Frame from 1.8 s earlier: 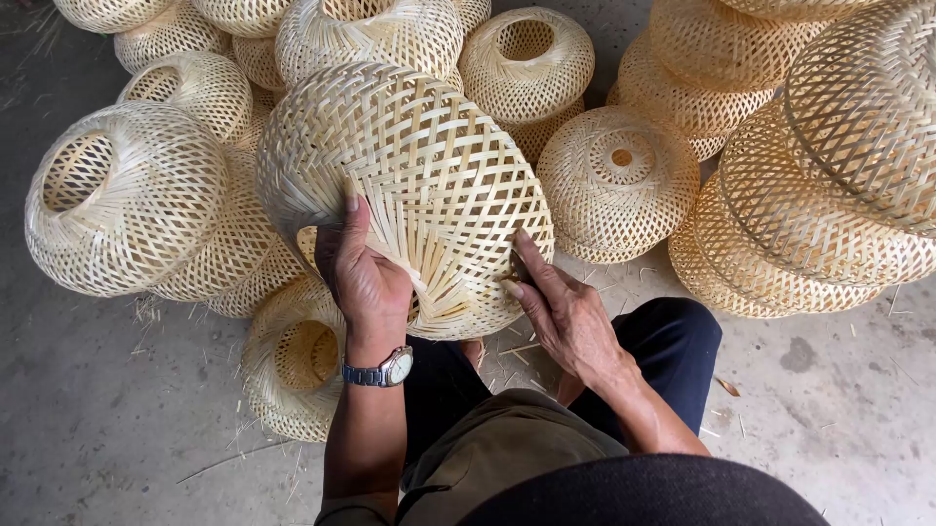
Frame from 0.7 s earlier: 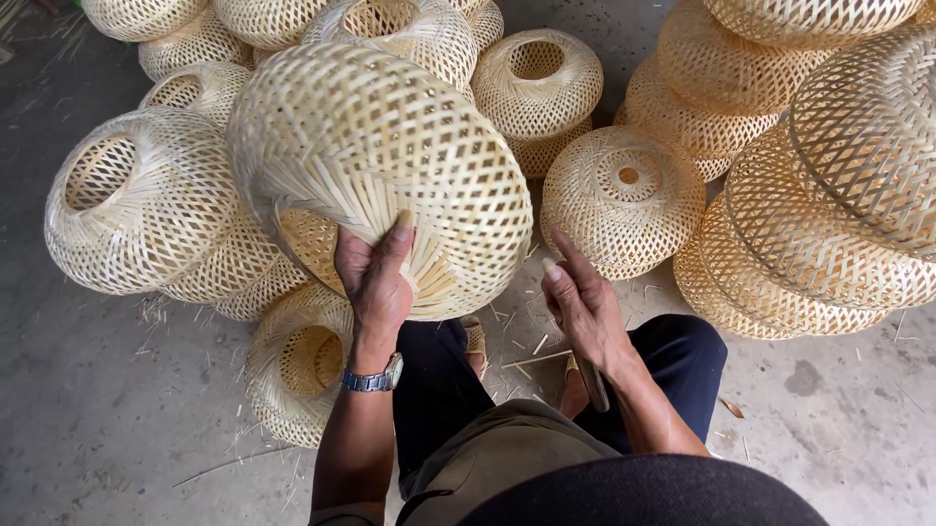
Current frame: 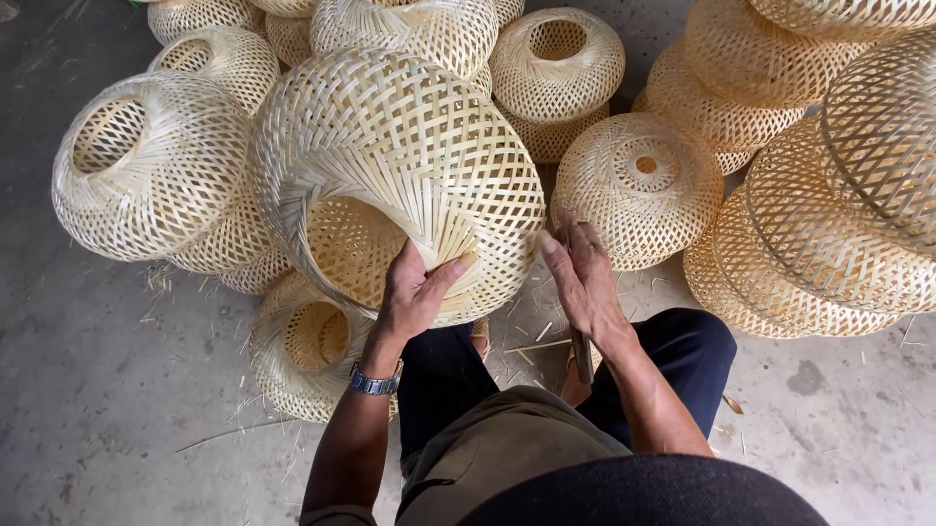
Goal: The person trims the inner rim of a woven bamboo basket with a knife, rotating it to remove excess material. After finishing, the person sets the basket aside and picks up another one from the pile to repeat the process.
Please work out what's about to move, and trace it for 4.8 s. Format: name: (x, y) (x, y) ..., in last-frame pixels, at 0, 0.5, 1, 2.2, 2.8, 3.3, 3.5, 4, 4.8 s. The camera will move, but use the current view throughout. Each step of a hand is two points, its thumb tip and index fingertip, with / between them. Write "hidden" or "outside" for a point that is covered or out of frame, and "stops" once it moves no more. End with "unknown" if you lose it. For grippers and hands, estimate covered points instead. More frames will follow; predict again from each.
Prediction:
round woven bamboo basket: (398, 186) (417, 190) (423, 199) (405, 185) (396, 188) (444, 175) (486, 181) (478, 180) (467, 175)
knife with wooden handle: (578, 321) (586, 304) (587, 315) (613, 371) (602, 356) (571, 350) (572, 350) (564, 334) (614, 286)
left hand: (462, 264)/(452, 223) (481, 300)/(478, 271) (477, 271)/(470, 253) (456, 226)/(450, 190) (484, 245)/(487, 221) (525, 268)/(538, 247) (545, 306)/(564, 270) (424, 274)/(463, 206) (342, 282)/(336, 241)
right hand: (545, 242)/(560, 214) (530, 274)/(552, 197) (537, 284)/(556, 212) (614, 316)/(607, 307) (594, 304)/(584, 294) (571, 272)/(527, 297) (568, 265)/(541, 279) (590, 239)/(560, 232) (614, 236)/(602, 216)

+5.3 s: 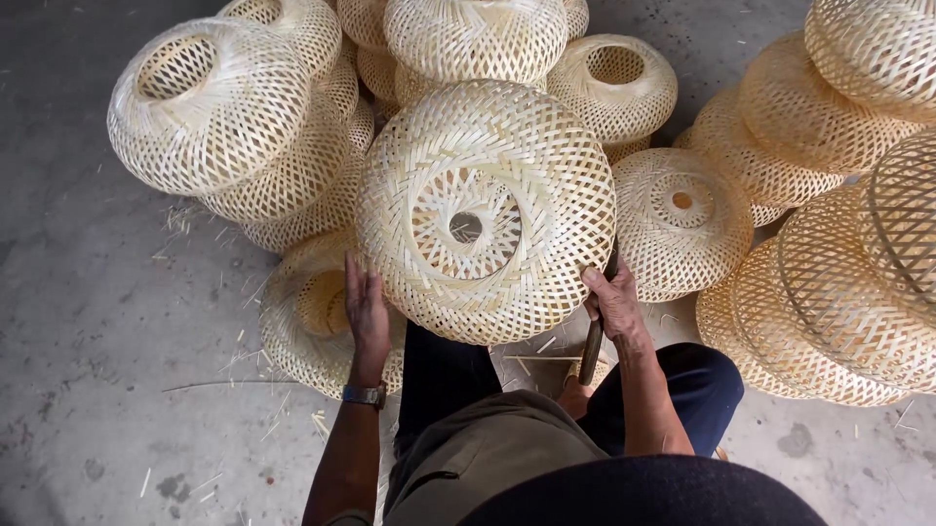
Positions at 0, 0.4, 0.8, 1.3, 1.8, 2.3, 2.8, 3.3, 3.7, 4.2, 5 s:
round woven bamboo basket: (486, 212) (490, 207) (484, 203) (466, 181) (474, 179) (475, 192) (470, 182) (456, 181) (473, 174) (490, 167) (492, 179)
knife with wooden handle: (600, 317) (599, 317) (608, 325) (624, 296) (626, 293) (599, 295) (656, 343) (726, 401) (727, 400) (652, 322) (623, 335)
left hand: (371, 273)/(345, 251) (485, 302)/(454, 224) (497, 306)/(468, 249) (507, 311)/(467, 238) (508, 320)/(475, 252) (513, 320)/(472, 249) (521, 293)/(467, 228) (519, 289)/(461, 226) (517, 307)/(468, 233) (535, 319)/(493, 241) (540, 324)/(494, 248)
right hand: (587, 269)/(588, 255) (589, 271)/(590, 255) (628, 253)/(610, 260) (548, 278)/(554, 224) (540, 272)/(541, 211) (542, 279)/(533, 245) (540, 344)/(525, 311) (732, 400)/(732, 359) (683, 357)/(696, 328) (575, 284)/(604, 216) (545, 291)/(543, 241)

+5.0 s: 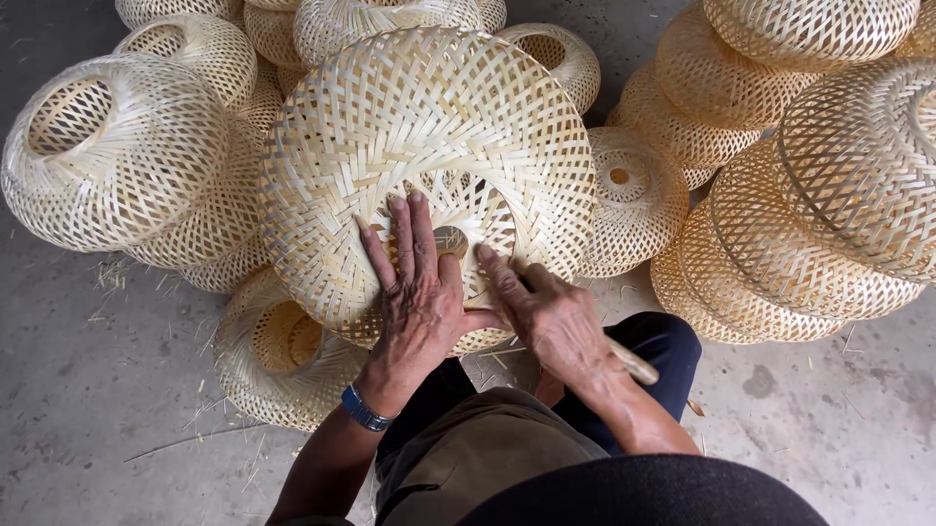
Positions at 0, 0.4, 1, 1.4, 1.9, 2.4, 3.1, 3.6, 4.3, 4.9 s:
round woven bamboo basket: (429, 188) (429, 194) (432, 209) (406, 208) (431, 207) (441, 222) (415, 190) (417, 194) (428, 207) (435, 219)
knife with wooden handle: (578, 324) (567, 322) (550, 299) (571, 305) (591, 311) (589, 355) (590, 305) (592, 312) (560, 327) (574, 320)
left hand: (499, 326)/(442, 257) (505, 324)/(444, 264) (504, 333)/(446, 267) (482, 330)/(417, 265) (446, 346)/(420, 273) (500, 303)/(435, 256) (479, 324)/(448, 266) (482, 324)/(453, 269) (497, 331)/(458, 255) (496, 335)/(459, 250)
right hand: (498, 293)/(487, 244) (505, 293)/(524, 227) (503, 269)/(502, 224) (637, 245)/(648, 212) (557, 265)/(561, 239) (559, 288)/(560, 283) (508, 288)/(521, 218) (509, 287)/(488, 244) (491, 301)/(509, 235) (499, 296)/(488, 255)

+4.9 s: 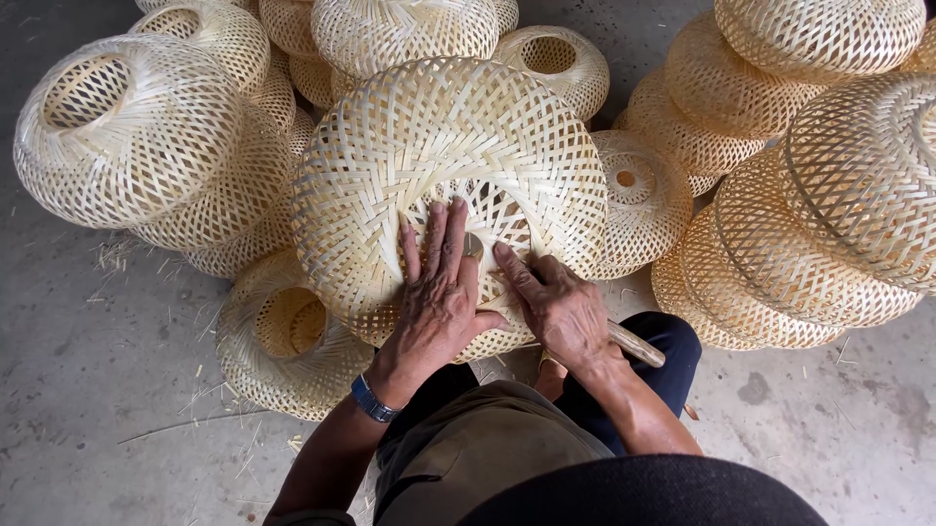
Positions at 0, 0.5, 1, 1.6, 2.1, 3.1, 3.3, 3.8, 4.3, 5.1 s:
round woven bamboo basket: (449, 209) (433, 222) (449, 210) (431, 206) (405, 204) (412, 206) (414, 205) (417, 207) (419, 209) (410, 223)
knife with wooden handle: (585, 314) (664, 257) (588, 314) (609, 349) (571, 302) (530, 293) (530, 292) (531, 291) hidden hidden
left hand: (506, 328)/(472, 241) (483, 326)/(446, 257) (459, 329)/(439, 271) (509, 288)/(446, 249) (495, 299)/(451, 260) (494, 290)/(456, 265) (498, 295)/(459, 264) (499, 293)/(462, 266) (505, 295)/(461, 260) (503, 300)/(446, 256)
right hand: (510, 289)/(501, 247) (642, 217)/(664, 184) (558, 269)/(562, 252) (582, 282)/(589, 261) (501, 272)/(523, 210) (485, 276)/(485, 235) (484, 274)/(486, 229) (483, 278)/(488, 226) (481, 272)/(481, 237) (581, 223)/(593, 191)

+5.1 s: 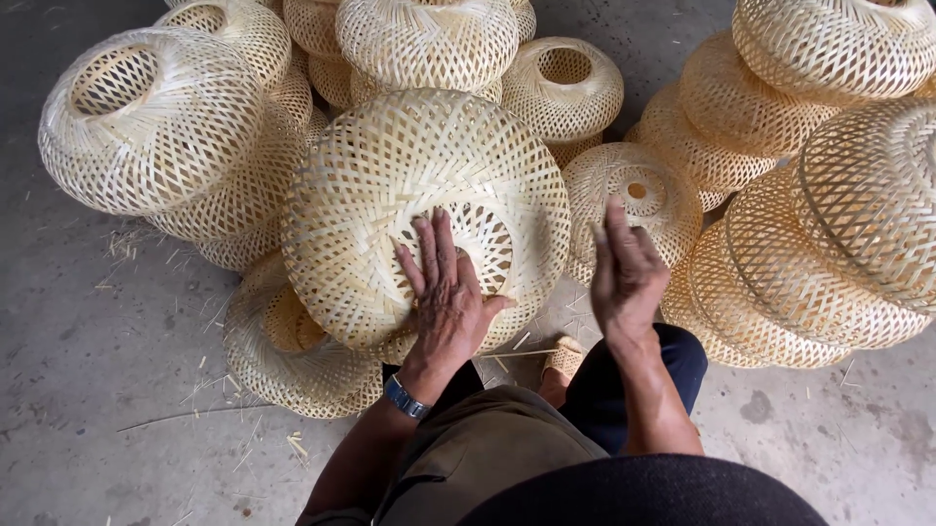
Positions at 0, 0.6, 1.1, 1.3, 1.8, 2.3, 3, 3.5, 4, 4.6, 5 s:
round woven bamboo basket: (426, 225) (431, 205) (429, 205) (429, 206) (442, 215) (459, 222) (470, 215) stops
knife with wooden handle: hidden (564, 322) (548, 309) (550, 308) (600, 305) (589, 353) (592, 344) (592, 344) (612, 354) (576, 288) (577, 296)
left hand: (513, 306)/(460, 259) (485, 309)/(453, 259) (483, 306)/(458, 263) (486, 309)/(459, 264) (480, 328)/(455, 276) (531, 305)/(460, 261) (504, 331)/(468, 278) (518, 323)/(471, 269) (522, 329)/(476, 274) (517, 324)/(492, 281) (519, 328)/(496, 287)
right hand: (597, 233)/(610, 203) (499, 290)/(519, 235) (484, 281)/(508, 216) (481, 278)/(491, 224) (550, 255)/(599, 204) (553, 297)/(586, 261) (559, 296)/(580, 259) (559, 298)/(579, 261) (620, 272)/(611, 278) (508, 257)/(533, 193) (503, 249)/(501, 200)

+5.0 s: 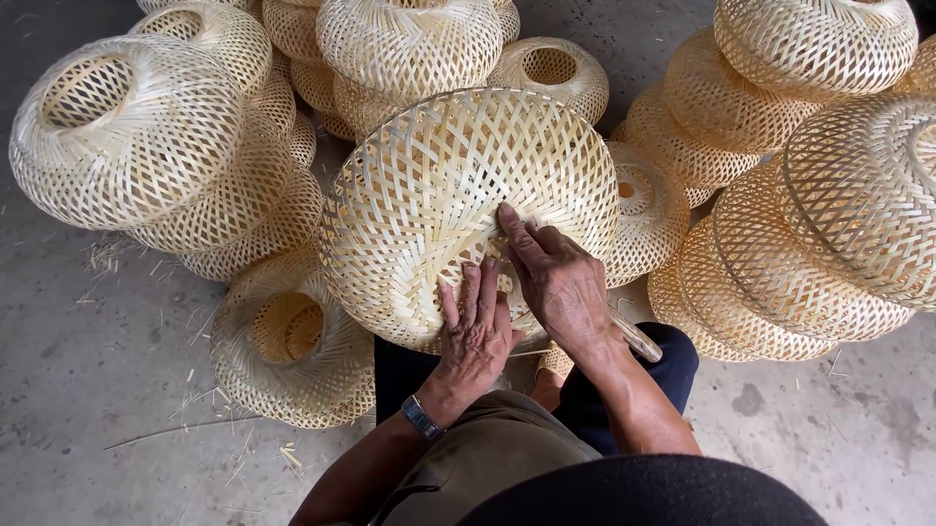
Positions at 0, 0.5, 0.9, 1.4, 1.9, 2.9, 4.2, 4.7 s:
round woven bamboo basket: (468, 221) (469, 222) (462, 210) (444, 197) (421, 182) (442, 206) (409, 184) (420, 202)
knife with wooden handle: (584, 298) (577, 308) (611, 348) (589, 359) (609, 304) (602, 298) (586, 304) (591, 307)
left hand: (522, 330)/(498, 290) (523, 324)/(502, 282) (521, 323)/(475, 267) (507, 303)/(442, 253) (495, 288)/(430, 235) (482, 304)/(431, 239) (487, 288)/(422, 236) (486, 289)/(419, 237)
right hand: (507, 253)/(505, 204) (519, 276)/(513, 244) (632, 260)/(616, 261) (591, 282)/(581, 263) (536, 281)/(548, 226) (528, 288)/(509, 252) (517, 286)/(530, 224) (527, 289)/(495, 253)

